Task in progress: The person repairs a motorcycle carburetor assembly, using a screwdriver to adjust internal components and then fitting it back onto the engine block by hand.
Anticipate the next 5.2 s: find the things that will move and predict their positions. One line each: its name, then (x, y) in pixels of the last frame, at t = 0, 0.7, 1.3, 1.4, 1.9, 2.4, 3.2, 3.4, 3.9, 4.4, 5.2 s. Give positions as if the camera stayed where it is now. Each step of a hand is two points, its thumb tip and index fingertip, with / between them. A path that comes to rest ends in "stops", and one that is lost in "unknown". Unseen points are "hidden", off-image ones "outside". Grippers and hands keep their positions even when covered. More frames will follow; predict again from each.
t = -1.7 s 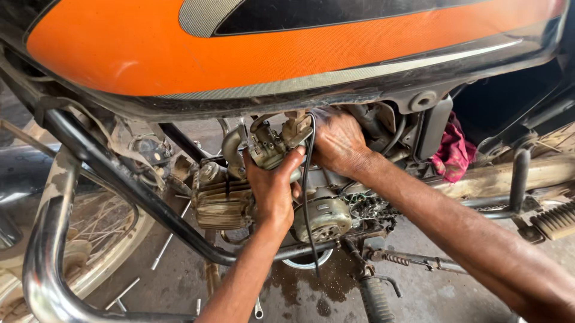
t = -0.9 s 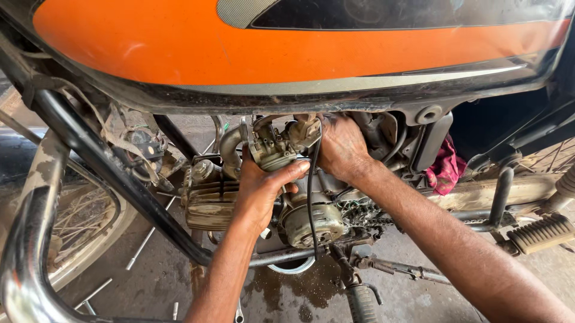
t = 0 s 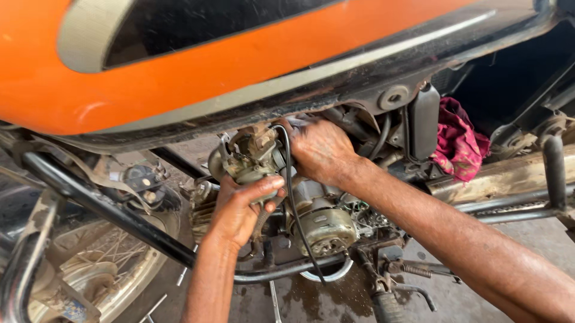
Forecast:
left hand: (276, 182)/(274, 171) (273, 182)/(266, 165) (269, 171)/(267, 163) (268, 172)/(262, 161) (275, 175)/(263, 162) (272, 173)/(265, 162) (278, 169)/(250, 158) (275, 169)/(238, 153) (276, 166)/(238, 153) (274, 174)/(240, 157) (279, 184)/(259, 163)
right hand: (296, 178)/(284, 114) (295, 179)/(283, 118) (297, 171)/(284, 127) (299, 168)/(286, 130) (290, 170)/(283, 140) (288, 176)/(278, 138) (296, 161)/(281, 133) (299, 159)/(279, 135) (302, 153)/(287, 137) (299, 157)/(281, 141) (298, 159)/(284, 137)

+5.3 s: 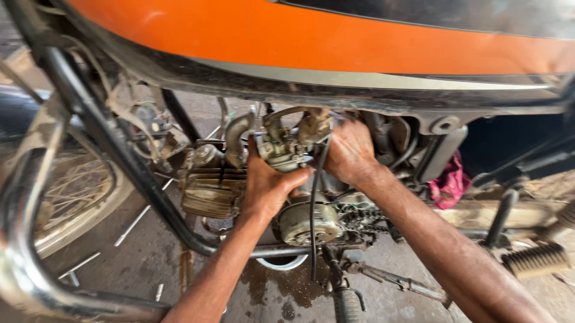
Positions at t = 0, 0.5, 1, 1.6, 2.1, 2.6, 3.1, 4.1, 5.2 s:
metal carburetor with black drain tube: (281, 148) (280, 144) (281, 146) (278, 150) (278, 156) (282, 160) (280, 162) (289, 141) (292, 127)
left hand: (310, 169)/(292, 142) (311, 171)/(303, 159) (312, 170)/(301, 147) (279, 152)/(275, 146) (261, 147)/(258, 160) (275, 114)/(260, 96) (282, 124)/(284, 116) (276, 143)/(258, 136) (257, 146)/(245, 135)
right hand: (319, 151)/(317, 131) (315, 155)/(312, 133) (321, 156)/(317, 127) (285, 184)/(293, 160) (291, 153)/(277, 158) (282, 161)/(283, 156) (281, 163)/(275, 157) (292, 147)/(292, 136) (281, 143)/(312, 139)

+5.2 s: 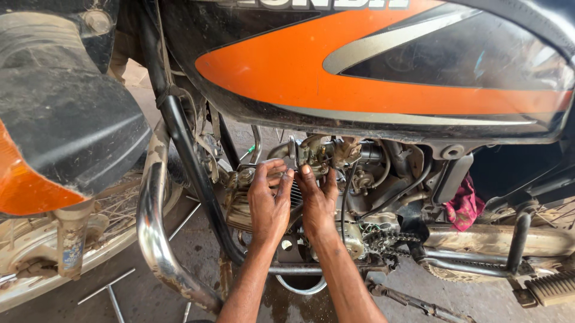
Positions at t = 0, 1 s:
left hand: (292, 170)/(281, 162) (294, 205)/(288, 187)
right hand: (307, 169)/(329, 168) (298, 181)/(315, 169)

